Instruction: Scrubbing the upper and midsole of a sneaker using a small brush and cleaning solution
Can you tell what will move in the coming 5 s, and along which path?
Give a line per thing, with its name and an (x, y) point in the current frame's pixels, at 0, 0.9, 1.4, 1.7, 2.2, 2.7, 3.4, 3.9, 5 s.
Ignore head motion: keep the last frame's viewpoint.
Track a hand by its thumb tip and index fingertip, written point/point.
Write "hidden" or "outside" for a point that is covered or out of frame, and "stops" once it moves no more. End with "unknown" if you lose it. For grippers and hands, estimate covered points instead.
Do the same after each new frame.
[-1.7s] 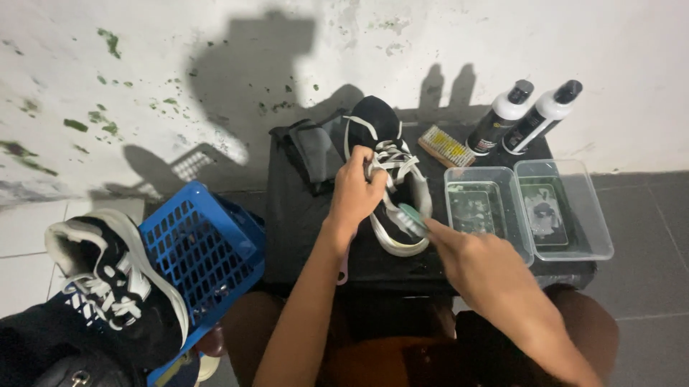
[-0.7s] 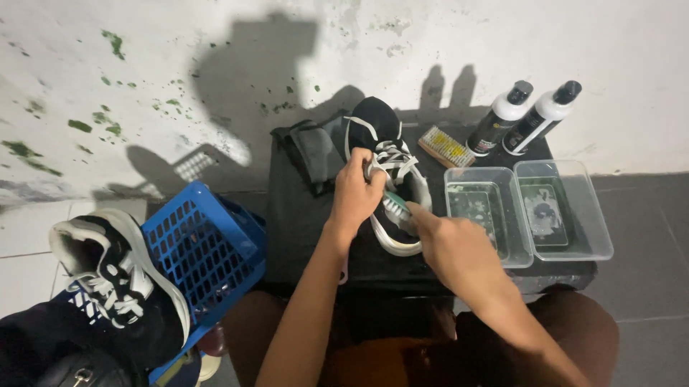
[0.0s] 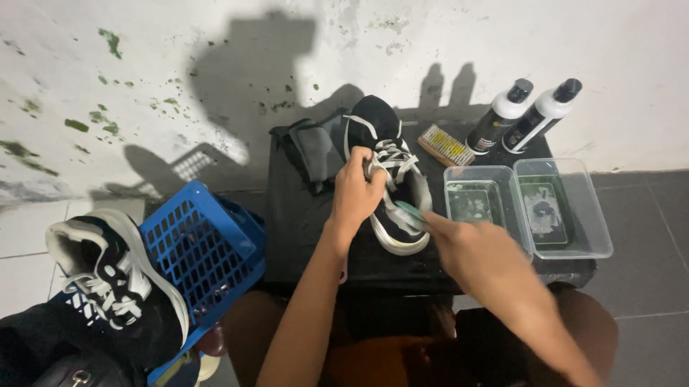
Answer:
small mint green brush: (421, 219) (414, 215) (418, 228) (415, 208) (415, 213) (419, 226) (423, 219) (489, 216) (421, 225)
right hand: (439, 237)/(428, 217) (424, 245)/(416, 210) (428, 267)/(423, 230) (421, 244)/(415, 207) (422, 248)/(415, 210) (428, 265)/(423, 226) (429, 253)/(427, 216) (492, 251)/(499, 221) (429, 243)/(433, 223)

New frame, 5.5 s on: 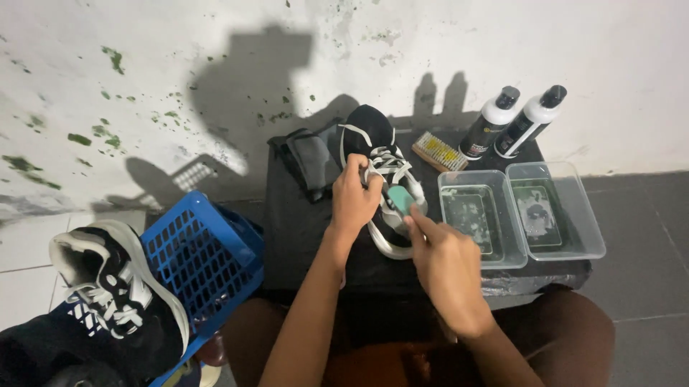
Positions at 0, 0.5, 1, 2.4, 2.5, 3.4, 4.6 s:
small mint green brush: (409, 209) (400, 206) (392, 201) (483, 216) (480, 213) (381, 198) (382, 201)
right hand: (413, 224)/(415, 210) (399, 215)/(400, 206) (392, 208)/(396, 205) (480, 224)/(483, 218) (482, 221)/(482, 214) (383, 221)/(382, 201) (374, 243)/(386, 197)

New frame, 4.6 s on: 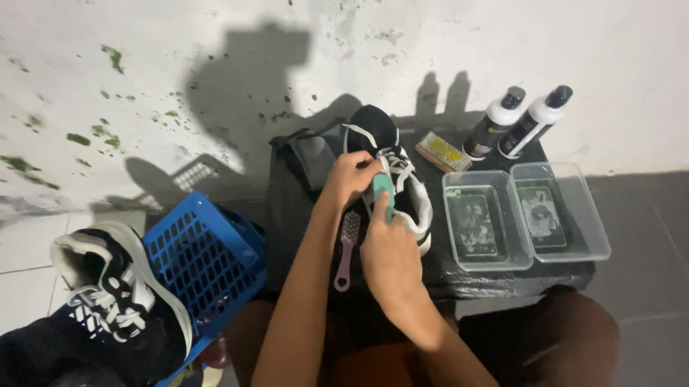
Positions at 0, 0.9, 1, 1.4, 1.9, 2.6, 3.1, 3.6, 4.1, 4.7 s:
small mint green brush: (384, 198) (383, 209) (384, 195) (382, 192) (382, 191) (386, 194) (386, 204) (388, 217) (392, 205) (390, 206)
right hand: (377, 240)/(389, 194) (386, 256)/(388, 208) (385, 235)/(388, 193) (382, 227)/(387, 188) (376, 228)/(388, 186) (387, 226)/(392, 188) (391, 246)/(392, 205) (399, 261)/(394, 217) (392, 236)/(396, 204) (390, 247)/(398, 207)

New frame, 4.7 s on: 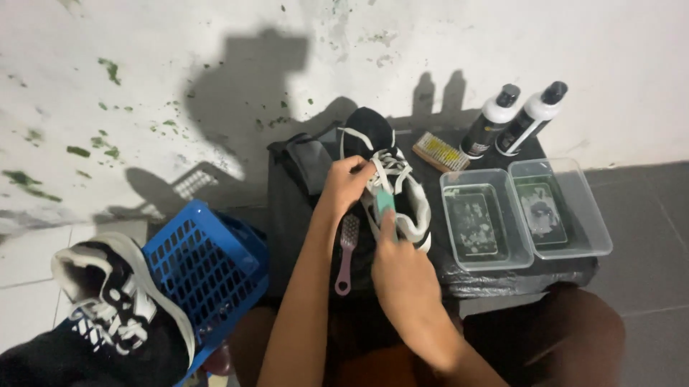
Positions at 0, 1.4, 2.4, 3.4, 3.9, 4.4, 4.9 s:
small mint green brush: (388, 212) (374, 197) (371, 193) (380, 226) (501, 214) (481, 197) (446, 222)
left hand: (374, 168)/(371, 177) (368, 168)/(367, 180) (364, 165)/(365, 181) (368, 167)/(368, 181) (370, 167)/(376, 173) (423, 221)/(413, 209) (414, 231)/(411, 216)
right hand: (388, 252)/(396, 213) (377, 232)/(379, 190) (371, 233)/(377, 191) (385, 269)/(389, 223) (509, 225)/(510, 217) (486, 207)/(492, 194) (449, 230)/(452, 217)

